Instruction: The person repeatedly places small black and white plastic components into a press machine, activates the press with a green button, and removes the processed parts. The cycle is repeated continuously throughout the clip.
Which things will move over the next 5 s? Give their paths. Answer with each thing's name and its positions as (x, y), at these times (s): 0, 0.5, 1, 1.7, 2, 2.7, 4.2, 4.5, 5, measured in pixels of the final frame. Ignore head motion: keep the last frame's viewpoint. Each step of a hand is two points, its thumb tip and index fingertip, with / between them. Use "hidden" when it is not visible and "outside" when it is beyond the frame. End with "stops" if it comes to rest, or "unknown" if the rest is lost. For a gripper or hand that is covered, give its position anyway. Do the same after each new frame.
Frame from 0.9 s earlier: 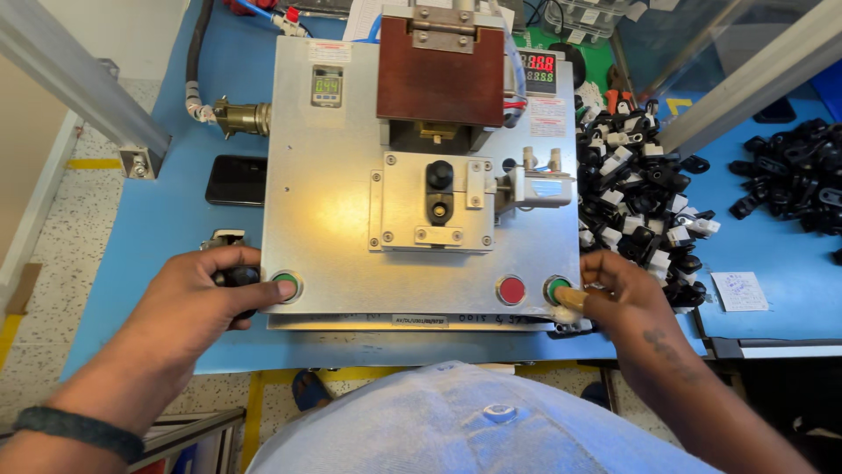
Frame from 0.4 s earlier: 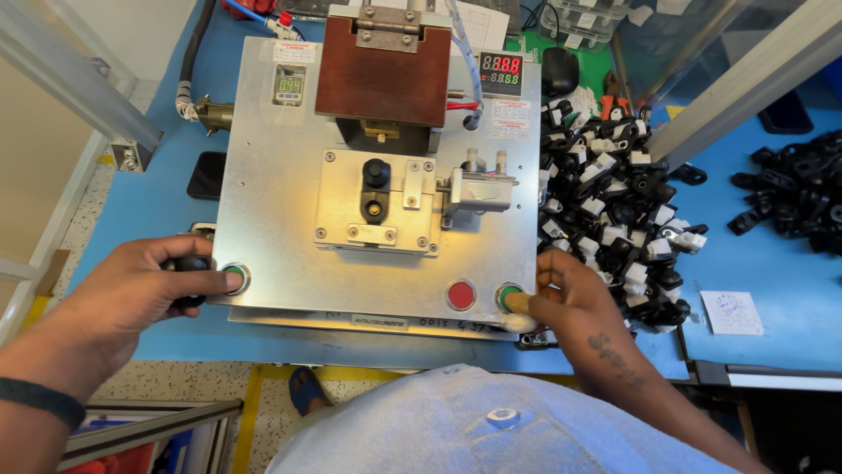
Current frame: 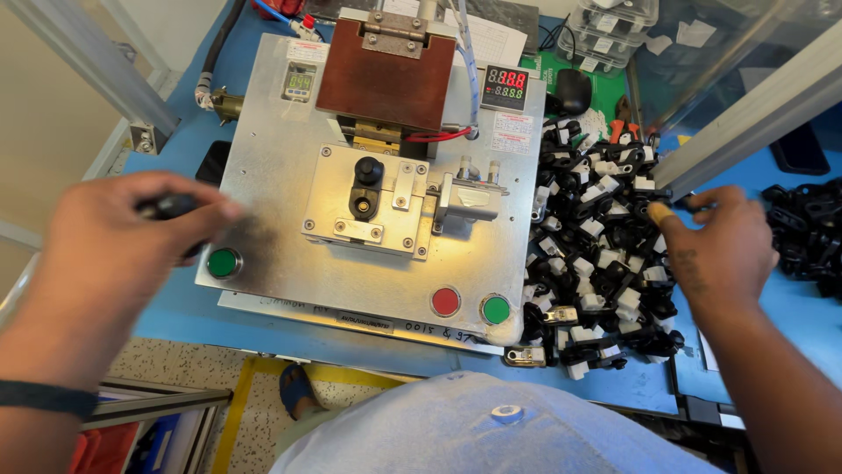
handful of black plastic parts: (171, 213) (361, 163) (127, 183) (191, 235) (194, 238) (154, 259) (193, 243) stops
black and white plastic component: (366, 187) (370, 204) hidden hidden hidden hidden hidden hidden hidden
black and white plastic component: (684, 204) (517, 228) (412, 198) (399, 196) (399, 196) (400, 194) (380, 192) stops
left hand: (233, 216)/(224, 214) (402, 183)/(382, 163) (168, 167)/(167, 168) (242, 263)/(235, 245) (244, 268)/(232, 250) (182, 244)/(185, 238) (242, 266)/(221, 260) stops
right hand: (654, 218)/(685, 213) (538, 237)/(529, 197) (376, 187)/(367, 160) (501, 307)/(518, 294) (505, 311)/(515, 290) (355, 212)/(342, 178) (512, 319)/(523, 308) (381, 221)/(382, 166) (367, 276)/(361, 203)

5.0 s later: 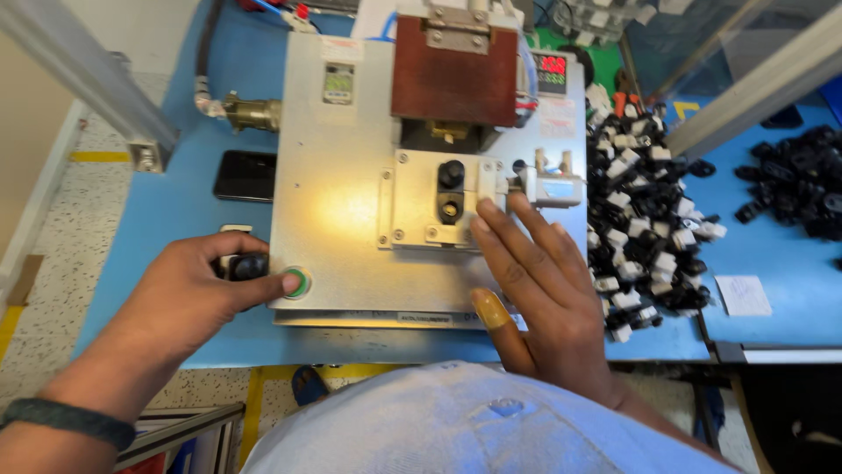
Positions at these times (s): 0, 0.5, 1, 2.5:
handful of black plastic parts: (245, 266) (247, 267) (248, 266) (439, 173)
black and white plastic component: (451, 191) (451, 191) (451, 191) (450, 214)
left hand: (300, 280)/(278, 280) (300, 283)/(281, 279) (301, 281)/(277, 279) (459, 191)/(448, 168)
right hand: (473, 280)/(471, 209) (469, 248)/(454, 187) (566, 305)/(582, 273) (612, 173)/(597, 154)

